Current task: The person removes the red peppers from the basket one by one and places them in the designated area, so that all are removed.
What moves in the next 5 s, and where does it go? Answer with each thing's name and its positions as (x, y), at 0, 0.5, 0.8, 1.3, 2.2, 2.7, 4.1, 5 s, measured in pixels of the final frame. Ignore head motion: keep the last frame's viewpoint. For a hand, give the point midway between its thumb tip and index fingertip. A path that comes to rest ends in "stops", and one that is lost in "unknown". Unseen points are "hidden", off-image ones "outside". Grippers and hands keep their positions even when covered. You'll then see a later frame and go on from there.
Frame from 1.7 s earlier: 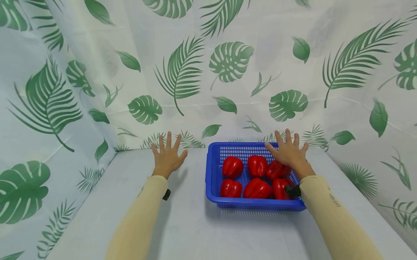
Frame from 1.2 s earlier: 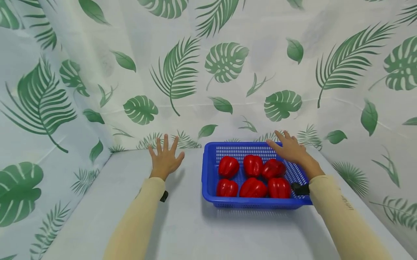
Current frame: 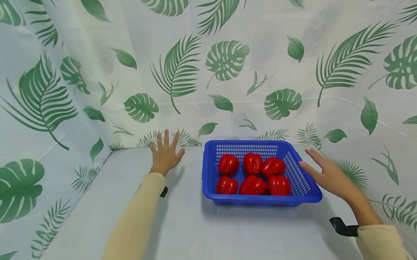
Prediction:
right hand: (309, 157) (308, 167) (303, 172) stops

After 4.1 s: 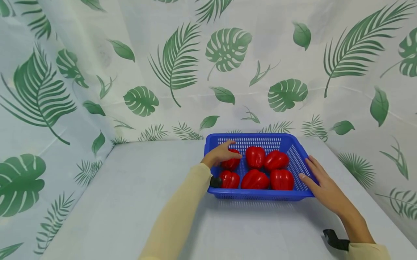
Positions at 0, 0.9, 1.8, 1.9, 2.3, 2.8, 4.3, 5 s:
red bell pepper: (231, 160) (232, 156) (230, 146) (228, 145) (219, 141) (207, 139) (193, 158) (193, 159)
left hand: (245, 149) (243, 150) (242, 139) (240, 138) (231, 133) (215, 132) (201, 150) (201, 151)

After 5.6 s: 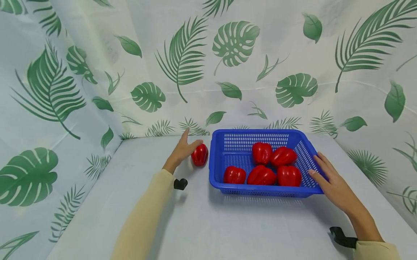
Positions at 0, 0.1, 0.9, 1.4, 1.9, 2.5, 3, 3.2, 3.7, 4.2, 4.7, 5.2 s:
red bell pepper: (235, 176) (235, 176) (235, 176) (235, 176) (235, 176) (235, 176) (238, 176) (240, 176) (240, 173) (238, 164) (229, 157) (216, 151)
left hand: (202, 134) (202, 131) (213, 118) (233, 117) (248, 128) (256, 158) (250, 174) (248, 176) (248, 170) (245, 159) (235, 150) (222, 146)

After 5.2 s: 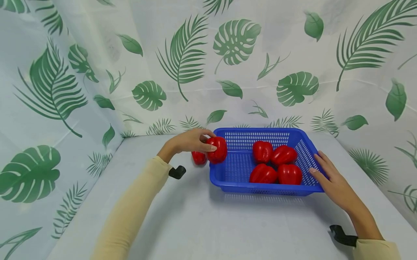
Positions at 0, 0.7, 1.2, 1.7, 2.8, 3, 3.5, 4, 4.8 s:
red bell pepper: (216, 149) (199, 154) (198, 164) (197, 171) (199, 176) stops
left hand: (223, 145) (208, 148) (207, 158) (205, 165) (207, 170) (206, 164) (203, 143) (204, 122) (223, 109)

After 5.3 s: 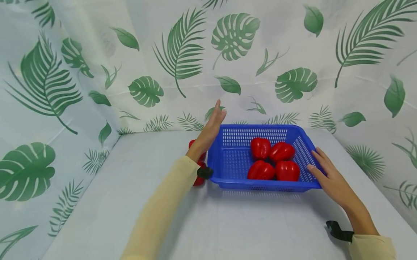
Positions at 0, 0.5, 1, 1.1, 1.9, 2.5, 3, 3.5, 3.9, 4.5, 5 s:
red bell pepper: (261, 148) (261, 148) (261, 148) (261, 148) (261, 148) (261, 148) (261, 148) (261, 150) (262, 149) (259, 143) (253, 137)
left hand: (229, 105) (238, 107) (250, 112) (252, 113) (261, 129) (266, 135) (267, 144) (267, 147) (267, 145) (265, 137) (259, 132)

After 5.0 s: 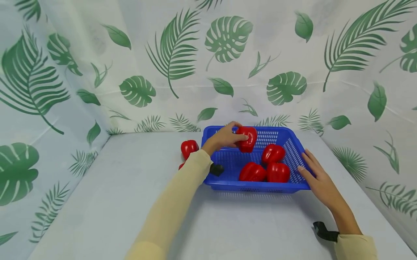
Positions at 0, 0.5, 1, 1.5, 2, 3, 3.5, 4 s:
red bell pepper: (246, 139) (237, 133) (223, 131) (207, 126) (190, 129) (169, 143) (169, 151) (170, 151)
left hand: (251, 133) (241, 127) (228, 123) (212, 120) (195, 122) (174, 135) (174, 144) (175, 144)

